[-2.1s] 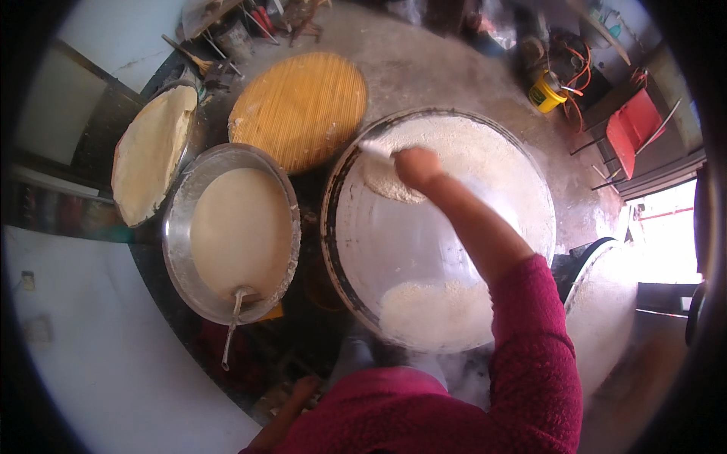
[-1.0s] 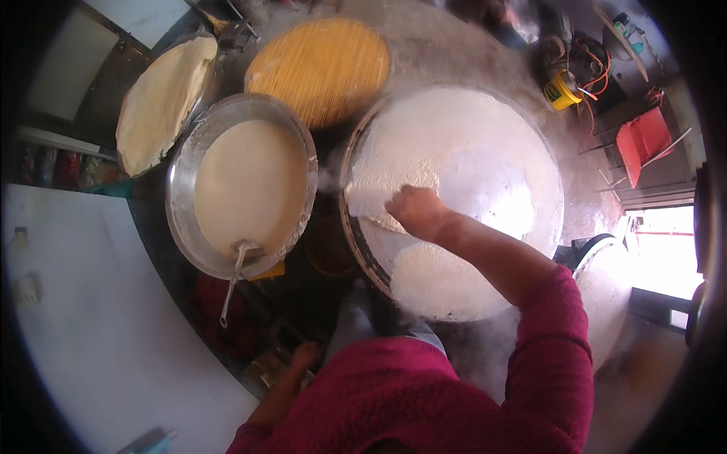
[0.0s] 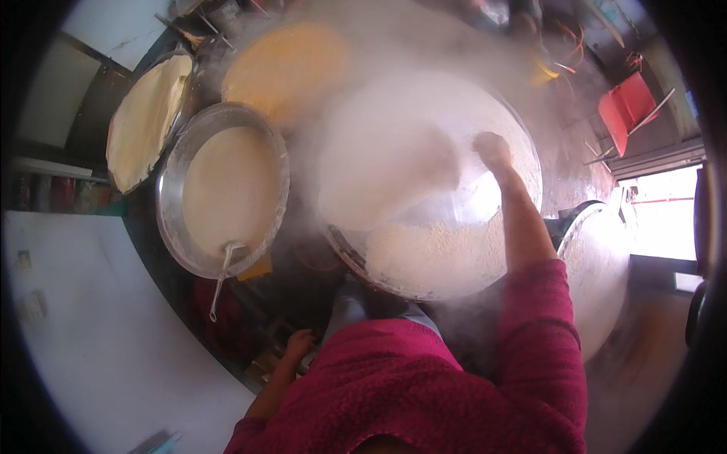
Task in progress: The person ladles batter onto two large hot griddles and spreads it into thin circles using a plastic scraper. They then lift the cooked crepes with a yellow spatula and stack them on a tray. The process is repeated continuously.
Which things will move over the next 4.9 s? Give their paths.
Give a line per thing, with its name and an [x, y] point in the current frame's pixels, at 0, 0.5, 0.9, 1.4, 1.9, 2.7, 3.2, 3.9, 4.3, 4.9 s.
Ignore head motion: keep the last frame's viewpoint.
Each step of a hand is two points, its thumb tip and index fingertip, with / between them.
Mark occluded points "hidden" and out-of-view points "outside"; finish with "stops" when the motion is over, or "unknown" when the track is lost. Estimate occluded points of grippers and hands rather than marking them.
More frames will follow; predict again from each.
white slotted plastic scraper: hidden hidden hidden hidden [533, 184] [525, 224] [444, 217] [448, 214] [386, 215] [335, 223]
left hand: [312, 337]/[311, 331] [309, 343]/[310, 334] [307, 336]/[309, 329] [312, 342]/[315, 337] [315, 334]/[316, 329] [315, 330]/[314, 320] [293, 329]/[294, 323] [281, 321]/[287, 320] [265, 330]/[268, 323] [286, 358]/[286, 349]
right hand: [472, 140]/[472, 143] [374, 152]/[373, 150] [489, 155]/[491, 156] [436, 130]/[436, 130] [524, 194]/[524, 196] [528, 225]/[525, 225] [471, 232]/[465, 230] [462, 235]/[459, 231] [404, 240]/[402, 234] [356, 245]/[352, 236]

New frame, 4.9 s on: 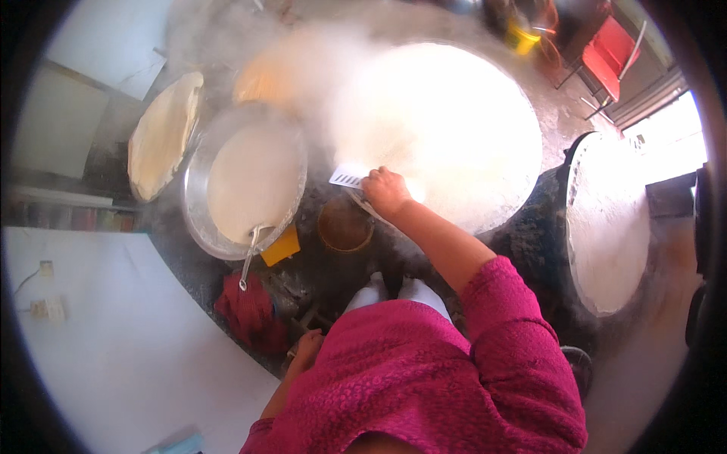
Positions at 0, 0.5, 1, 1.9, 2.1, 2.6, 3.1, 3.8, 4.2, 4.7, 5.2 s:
white slotted plastic scraper: [353, 177] [376, 192] [378, 227] [414, 169] [412, 169] [424, 231] [541, 151] [533, 124] [510, 184] [477, 261] [459, 353]
left hand: [322, 338]/[321, 329] [313, 342]/[315, 338] [303, 337]/[307, 334] [307, 329]/[310, 330] [316, 331]/[317, 327] [325, 318]/[326, 315] [317, 315]/[318, 314] [319, 320]/[315, 319] [318, 307]/[320, 302] [283, 270]/[284, 269] [258, 258]/[263, 264]
right hand: [375, 194]/[371, 188] [405, 183]/[407, 185] [388, 205]/[389, 200] [434, 180]/[431, 173] [436, 181]/[431, 180] [450, 242]/[447, 239] [549, 153]/[546, 146] [545, 145]/[539, 141] [516, 203]/[514, 192] [481, 276]/[486, 268] [480, 349]/[477, 348]

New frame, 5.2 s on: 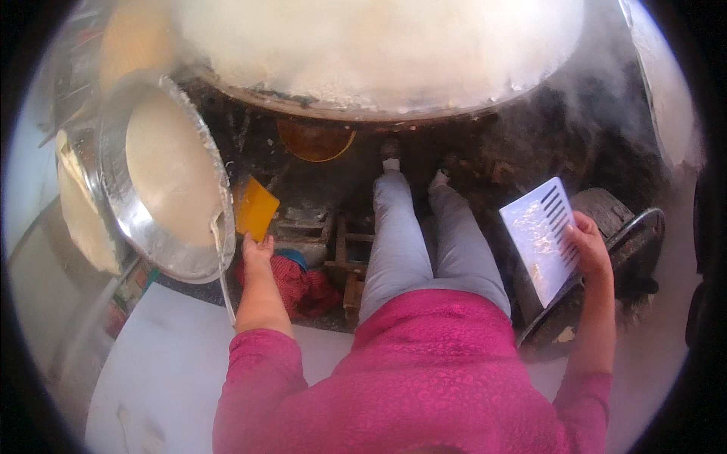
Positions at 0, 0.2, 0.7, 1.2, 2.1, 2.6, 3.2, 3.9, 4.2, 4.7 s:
white slotted plastic scraper: [543, 238] [538, 240] [527, 312] [468, 360] hidden hidden hidden hidden hidden hidden
yellow spatula with metal edge: [257, 209] [252, 202] [387, 212] [450, 208] [631, 160] [612, 25] [670, 86] [656, 56] [635, 32] [653, 148]
left hand: [246, 232]/[256, 232] [251, 231]/[259, 231] [338, 227]/[341, 222] [394, 208]/[389, 202] [584, 128]/[575, 145] [519, 84]/[522, 96] [546, 69]/[549, 83] [518, 65]/[522, 77] [503, 73]/[508, 86] [526, 47]/[529, 60]
right hand: [568, 228]/[561, 224] [563, 233]/[557, 230] [538, 306]/[536, 307] [480, 351]/[479, 352] [594, 170]/[601, 152] [593, 41]/[599, 39] [658, 100]/[657, 95] [652, 73]/[648, 68] [627, 35]/[623, 31] [645, 154]/[641, 149]

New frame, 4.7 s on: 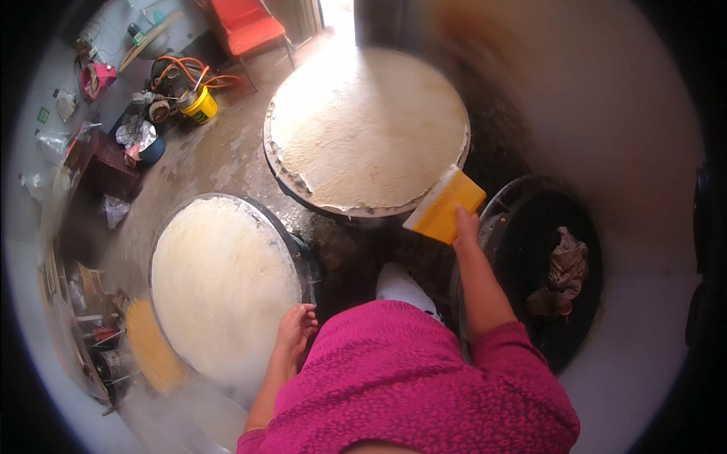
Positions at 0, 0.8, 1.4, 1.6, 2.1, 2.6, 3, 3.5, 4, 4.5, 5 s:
yellow spatula with metal edge: [445, 205] [456, 99] [352, 49] [319, 62] [264, 101] [363, 248] [364, 224] [365, 221] [473, 155] [418, 206] [419, 181]
large thin cooked crepe: [368, 129] [368, 129] [368, 129] [368, 129] [368, 129] [368, 129] [368, 129] [368, 129] [368, 129] [371, 128] [375, 114]
left hand: [301, 307]/[309, 308] [310, 257]/[318, 258] [309, 276]/[316, 274] [309, 284]/[317, 282] [306, 299]/[315, 297] [299, 307]/[308, 306] [302, 306]/[310, 304] [309, 296]/[316, 297] [346, 213]/[351, 217] [399, 189]/[396, 169] [381, 134]/[382, 134]
right hand: [457, 203]/[457, 199] [457, 93]/[459, 95] [361, 51]/[363, 47] [322, 55]/[321, 53] [262, 94]/[262, 95] [374, 257]/[360, 253] [365, 234]/[355, 225] [376, 218]/[372, 200] [479, 147]/[481, 146] [418, 201]/[420, 190] [426, 195]/[415, 186]

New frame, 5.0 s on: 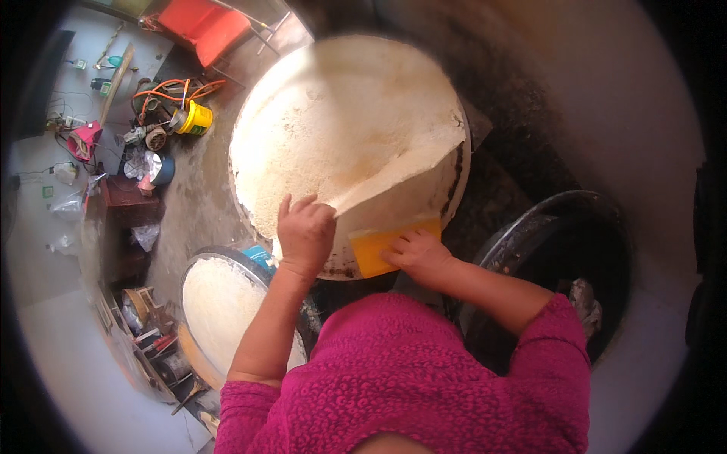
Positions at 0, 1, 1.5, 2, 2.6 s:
yellow spatula with metal edge: [394, 245] [413, 210] [480, 150] [410, 48] [319, 80]
large thin cooked crepe: [346, 136] [301, 141] [345, 142] [346, 152] [315, 169]
left hand: [330, 213]/[330, 215] [226, 203]/[223, 198] [332, 266]/[326, 243] [319, 309]/[314, 296] [278, 314]/[273, 302]
right hand: [402, 262]/[389, 253] [425, 227]/[410, 212] [492, 148]/[490, 141] [414, 68]/[413, 62] [341, 74]/[335, 62]

